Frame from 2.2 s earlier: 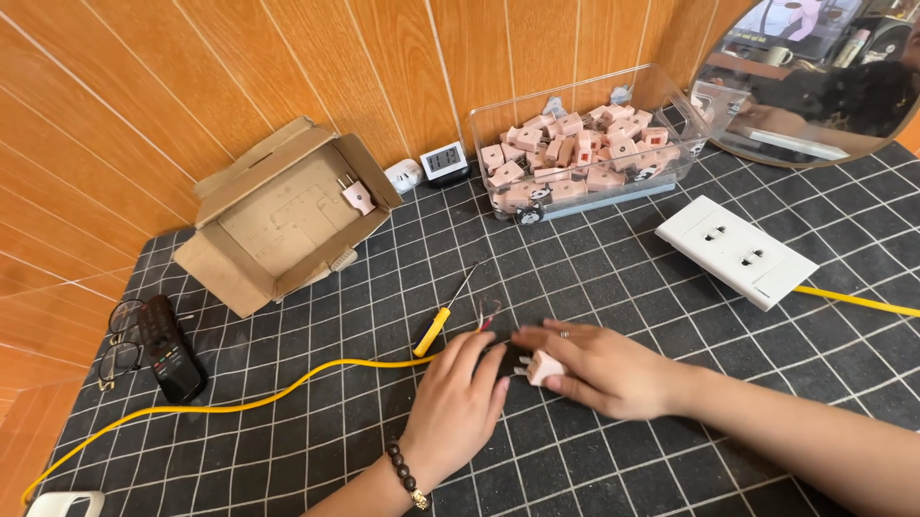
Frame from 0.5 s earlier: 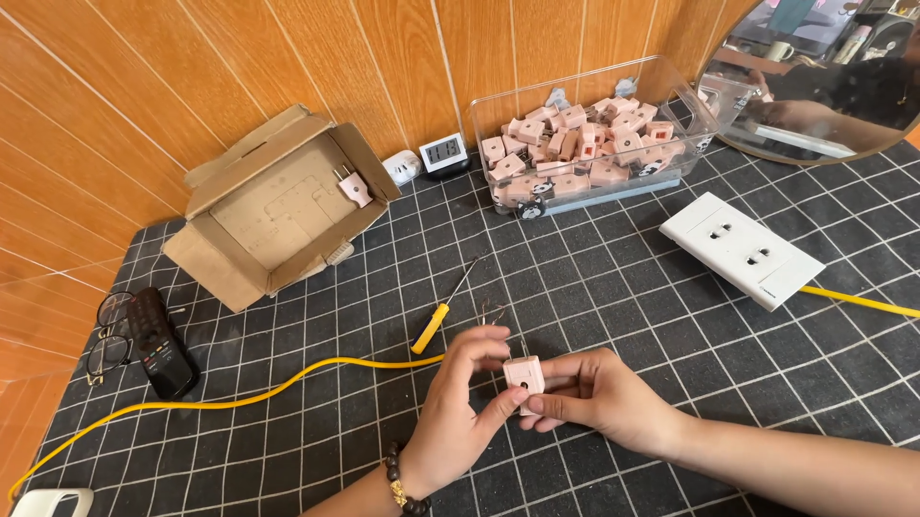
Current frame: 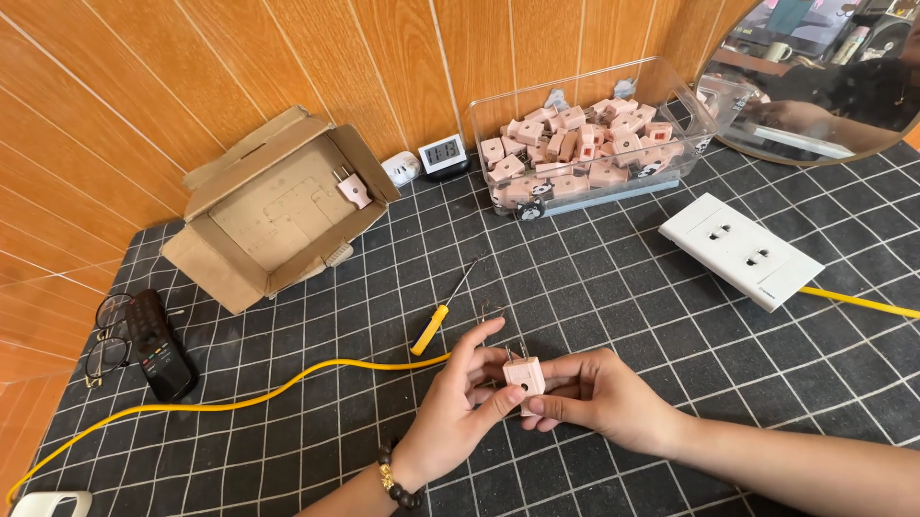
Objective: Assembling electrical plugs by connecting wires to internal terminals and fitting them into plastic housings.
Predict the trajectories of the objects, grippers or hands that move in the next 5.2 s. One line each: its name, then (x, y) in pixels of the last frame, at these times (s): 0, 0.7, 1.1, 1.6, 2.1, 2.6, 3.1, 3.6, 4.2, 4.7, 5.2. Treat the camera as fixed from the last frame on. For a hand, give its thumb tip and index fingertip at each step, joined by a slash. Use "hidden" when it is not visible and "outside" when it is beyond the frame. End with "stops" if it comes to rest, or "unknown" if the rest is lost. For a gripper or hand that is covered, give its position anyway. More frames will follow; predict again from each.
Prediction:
pink two-pin plug: (525, 379) (523, 384) (565, 300) (564, 300) (559, 305) (562, 303) (558, 306) (554, 311) (552, 312) (553, 312) (561, 304)
yellow and blue screwdriver: (438, 316) (438, 316) (442, 309) (477, 335) (487, 359) (489, 351) stops
left hand: (520, 391)/(503, 324) (513, 390)/(511, 335) (432, 335)/(435, 297) (469, 357)/(468, 329) (483, 374)/(483, 352) (490, 376)/(480, 332) (484, 374)/(470, 328) (485, 363)/(492, 352) (483, 374)/(487, 360) (473, 368)/(470, 341) (471, 359)/(489, 352)
right hand: (530, 410)/(506, 385) (527, 412)/(503, 390) (567, 318)/(549, 305) (569, 321)/(549, 309) (565, 327)/(547, 313) (561, 332)/(556, 306) (560, 337)/(554, 306) (555, 340)/(547, 310) (556, 341)/(547, 311) (555, 340)/(546, 313) (563, 335)/(558, 300)

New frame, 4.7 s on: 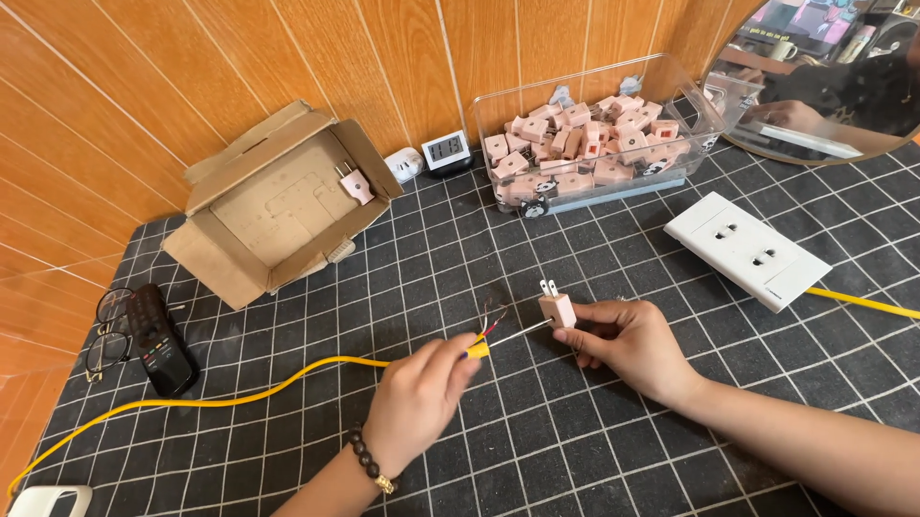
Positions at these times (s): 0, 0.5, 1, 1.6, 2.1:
pink two-pin plug: (558, 310) (567, 303) (576, 310) (570, 329) (564, 327)
yellow and blue screwdriver: (484, 348) (489, 349) (488, 364) (486, 382) (497, 376)
left hand: (477, 367)/(474, 339) (475, 357)/(493, 350) (482, 365)/(508, 349) (502, 396)/(513, 382) (499, 389)/(506, 371)
right hand: (560, 338)/(551, 311) (568, 334)/(564, 298) (577, 344)/(585, 305) (580, 358)/(587, 316) (571, 362)/(568, 315)

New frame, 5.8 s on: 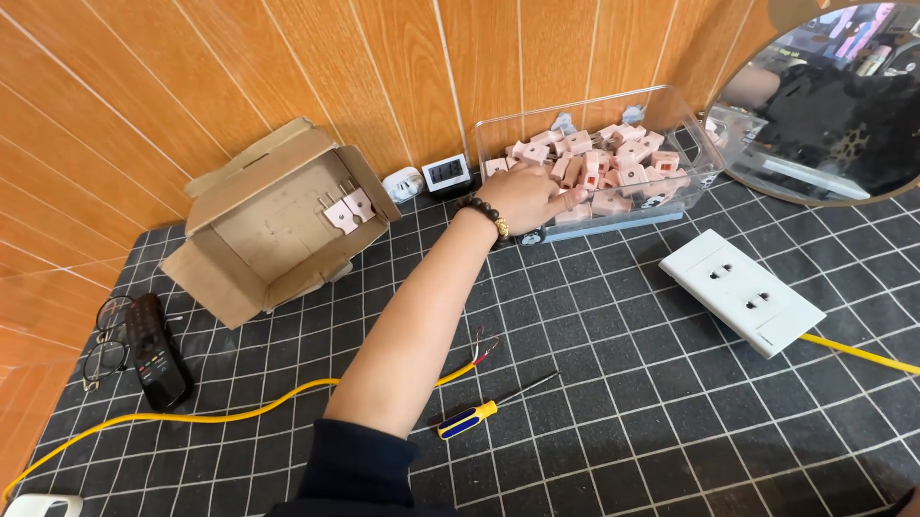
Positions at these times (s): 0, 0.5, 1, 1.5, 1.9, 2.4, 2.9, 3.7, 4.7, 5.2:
yellow and blue screwdriver: (489, 409) (489, 409) (487, 412) (485, 416) (475, 354) (516, 384) (514, 390) (502, 375) (499, 386) (495, 387)
pink two-pin plug: hidden (568, 155) (533, 399) (568, 381) (612, 325) (602, 350) (596, 354) (593, 352) (588, 362) (590, 364)
left hand: (584, 193)/(552, 212) (577, 189)/(569, 180) (512, 413)/(514, 391) (507, 439)/(503, 404) (473, 384)/(477, 355) (507, 395)/(515, 378) (506, 404)/(510, 381) (497, 395)/(505, 360) (481, 389)/(496, 377) (480, 390)/(494, 373)

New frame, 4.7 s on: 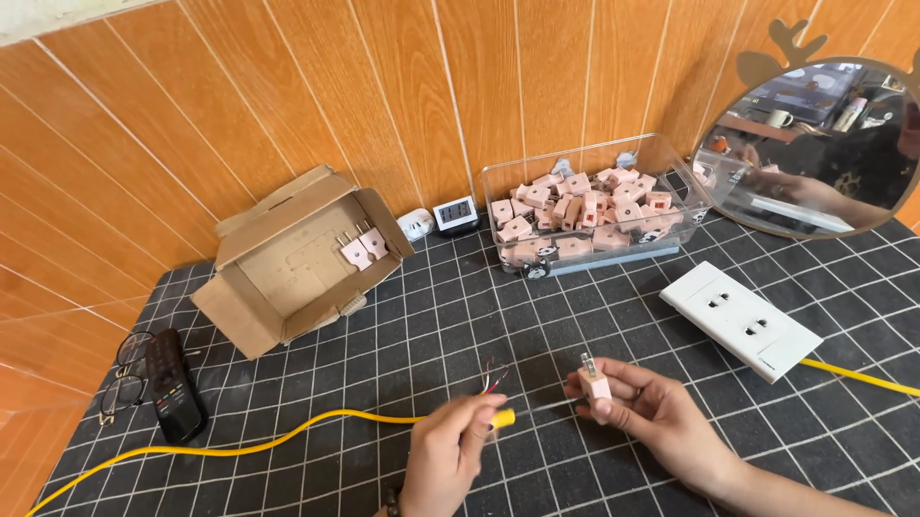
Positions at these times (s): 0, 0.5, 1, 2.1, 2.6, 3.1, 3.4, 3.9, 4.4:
left hand: (491, 414)/(505, 403) (490, 414)/(503, 398) (502, 421)/(514, 397) (502, 422)/(514, 403) (505, 420)/(514, 406) (505, 422)/(515, 401) (512, 426)/(516, 403) (513, 428)/(517, 404) (520, 437)/(522, 416)
right hand: (601, 406)/(586, 360) (601, 405)/(584, 361) (603, 397)/(586, 363) (603, 397)/(583, 368) (602, 397)/(584, 370) (602, 397)/(584, 370) (602, 397)/(584, 371) (604, 398)/(597, 371) (605, 377)/(575, 364)

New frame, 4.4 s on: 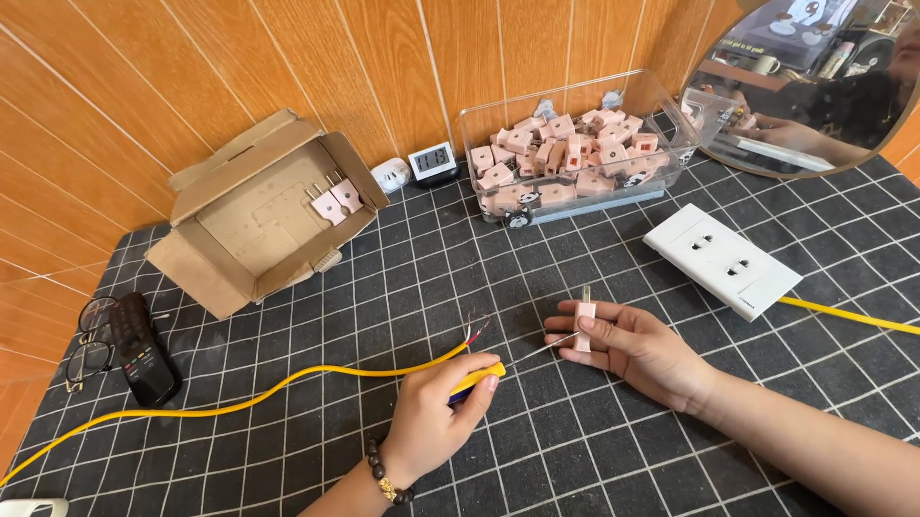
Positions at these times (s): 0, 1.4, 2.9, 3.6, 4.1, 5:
pink two-pin plug: (584, 325) (601, 317) (600, 295) (600, 285) (599, 282) (593, 282)
right hand: (582, 320)/(553, 309) (605, 328)/(583, 298) (597, 308)/(592, 283) (598, 292)/(593, 263) (602, 291)/(602, 259) (594, 285)/(593, 270)

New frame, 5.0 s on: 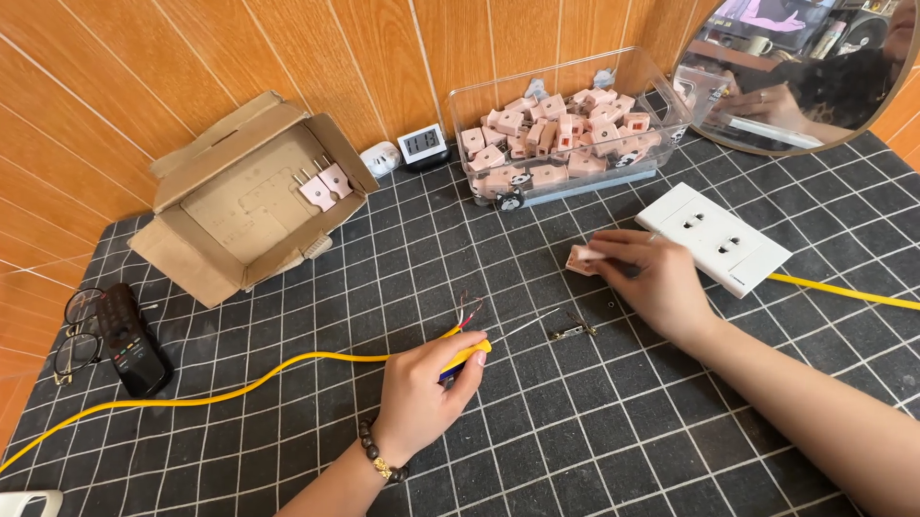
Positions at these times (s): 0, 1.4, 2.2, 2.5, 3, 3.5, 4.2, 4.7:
metal plug prong: (585, 325) (585, 325) (585, 325) (585, 325) (582, 322) (602, 286) (578, 299) (577, 305)
right hand: (589, 263)/(588, 248) (604, 272)/(598, 261) (600, 275)/(596, 267) (590, 321)/(578, 307) (589, 330)/(588, 318) (602, 284)/(603, 289) (589, 315)/(573, 299) (585, 317)/(575, 310)

